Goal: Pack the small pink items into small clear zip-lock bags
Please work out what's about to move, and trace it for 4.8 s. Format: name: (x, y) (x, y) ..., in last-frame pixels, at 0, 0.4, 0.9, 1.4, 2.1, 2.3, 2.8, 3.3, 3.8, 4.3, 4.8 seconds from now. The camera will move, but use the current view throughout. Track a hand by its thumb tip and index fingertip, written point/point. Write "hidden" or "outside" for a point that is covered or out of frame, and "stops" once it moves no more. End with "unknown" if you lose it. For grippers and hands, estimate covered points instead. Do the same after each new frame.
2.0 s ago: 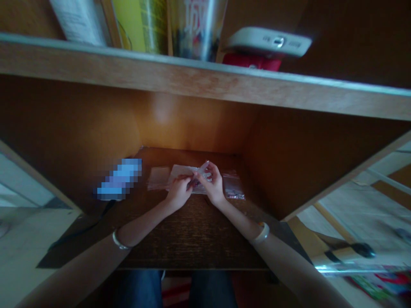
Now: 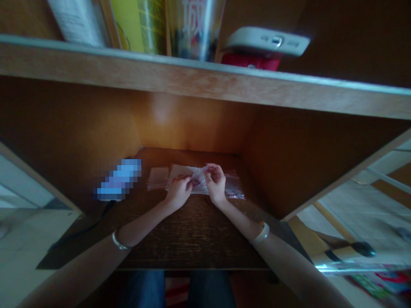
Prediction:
small clear zip-lock bag: (200, 173) (197, 172) (197, 173) (196, 172) (198, 164) (200, 165) (196, 163) stops
left hand: (191, 182)/(194, 182) (190, 183)/(193, 182) (190, 182)/(194, 180) (189, 183)/(193, 181) (189, 176)/(192, 176) (190, 174)/(192, 174) (187, 172)/(187, 173) (191, 173)/(190, 175) stops
right hand: (206, 172)/(207, 165) (201, 173)/(202, 170) (200, 174)/(202, 175) (198, 174)/(196, 176) (201, 171)/(201, 168) (200, 171)/(199, 171) (204, 169)/(202, 172) (201, 171)/(200, 172) (199, 172)/(197, 175) stops

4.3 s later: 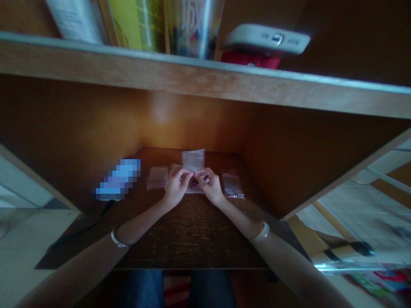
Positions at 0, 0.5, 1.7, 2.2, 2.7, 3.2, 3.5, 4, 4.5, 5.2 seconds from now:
small clear zip-lock bag: (193, 161) (194, 161) (195, 158) (195, 163) (195, 161) (201, 159) stops
small clear zip-lock bag: (157, 178) (157, 178) (154, 175) (188, 162) (189, 164) (194, 157) (195, 157) (200, 159) stops
left hand: (191, 173)/(192, 176) (190, 173)/(191, 174) (171, 170)/(168, 172) (183, 166)/(180, 160) (182, 167)/(178, 153) (190, 170)/(182, 156) (190, 170)/(189, 173) stops

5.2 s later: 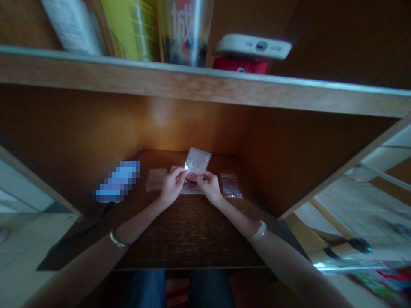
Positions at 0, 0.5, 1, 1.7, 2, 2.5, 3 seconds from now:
left hand: (188, 172)/(189, 175) (189, 173)/(191, 176) (189, 174)/(191, 176) (185, 171)/(188, 171) (184, 168)/(182, 169) stops

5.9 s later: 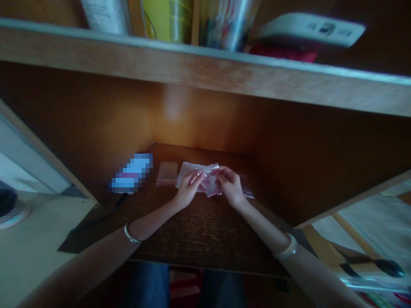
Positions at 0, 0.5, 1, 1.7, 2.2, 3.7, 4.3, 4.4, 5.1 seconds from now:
small clear zip-lock bag: (211, 181) (215, 184) (219, 189) (217, 188) (215, 185) (210, 171) (219, 175) (224, 170) (215, 171)
left hand: (205, 173)/(207, 177) (206, 180)/(213, 175) (209, 186)/(218, 179) (210, 186)/(214, 182) (207, 181)/(207, 185) (202, 180)/(209, 164) (206, 183)/(213, 184) (205, 183)/(211, 185) (206, 181)/(216, 174)
right hand: (214, 172)/(213, 172) (214, 179)/(214, 190) (216, 179)/(213, 187) (214, 180)/(212, 186) (211, 186)/(208, 190) (210, 177)/(205, 177) (215, 172)/(211, 174) (217, 171)/(215, 171) (204, 183)/(210, 167)

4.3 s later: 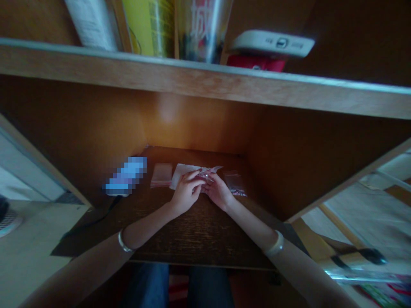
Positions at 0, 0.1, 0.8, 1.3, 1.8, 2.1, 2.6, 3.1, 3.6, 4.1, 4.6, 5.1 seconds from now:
small clear zip-lock bag: (209, 174) (214, 169) (206, 170) (208, 169) (202, 163) (202, 162) (204, 160) (200, 168) (199, 172) stops
left hand: (200, 183)/(206, 184) (199, 183)/(205, 185) (199, 181)/(209, 174) (202, 182)/(209, 167) (197, 178)/(197, 160) (196, 174)/(187, 156) (195, 172)/(194, 173) (192, 171)/(192, 172) (191, 170)/(191, 171) (195, 173)/(196, 175) (198, 176)/(199, 177) (199, 176)/(199, 177)
right hand: (208, 172)/(204, 174) (209, 171)/(208, 171) (198, 183)/(204, 168) (200, 181)/(211, 162) (205, 173)/(209, 164) (207, 173)/(206, 175) (210, 173)/(208, 175) (208, 173)/(208, 174) (208, 172)/(208, 173) (205, 176)/(203, 178) stops

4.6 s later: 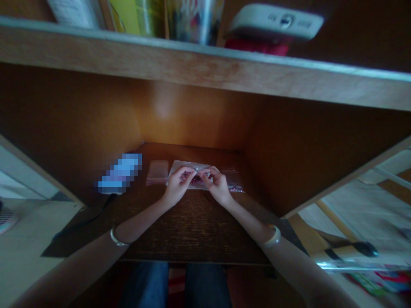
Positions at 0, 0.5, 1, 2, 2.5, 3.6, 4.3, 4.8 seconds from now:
small clear zip-lock bag: (198, 171) (198, 171) (201, 168) (200, 172) (200, 174) (198, 170) (160, 168) (160, 171)
left hand: (195, 172)/(196, 173) (196, 173)/(196, 174) (198, 174)/(199, 173) (198, 175)/(200, 172) (197, 172)/(198, 176) (193, 170)/(195, 164) (155, 167)/(157, 157) (153, 170)/(157, 158)
right hand: (201, 174)/(199, 174) (200, 174)/(199, 175) (199, 175)/(197, 176) (200, 176)/(198, 177) (200, 177)/(197, 182) (195, 181)/(199, 192) (177, 175)/(171, 171) (172, 177)/(166, 173)

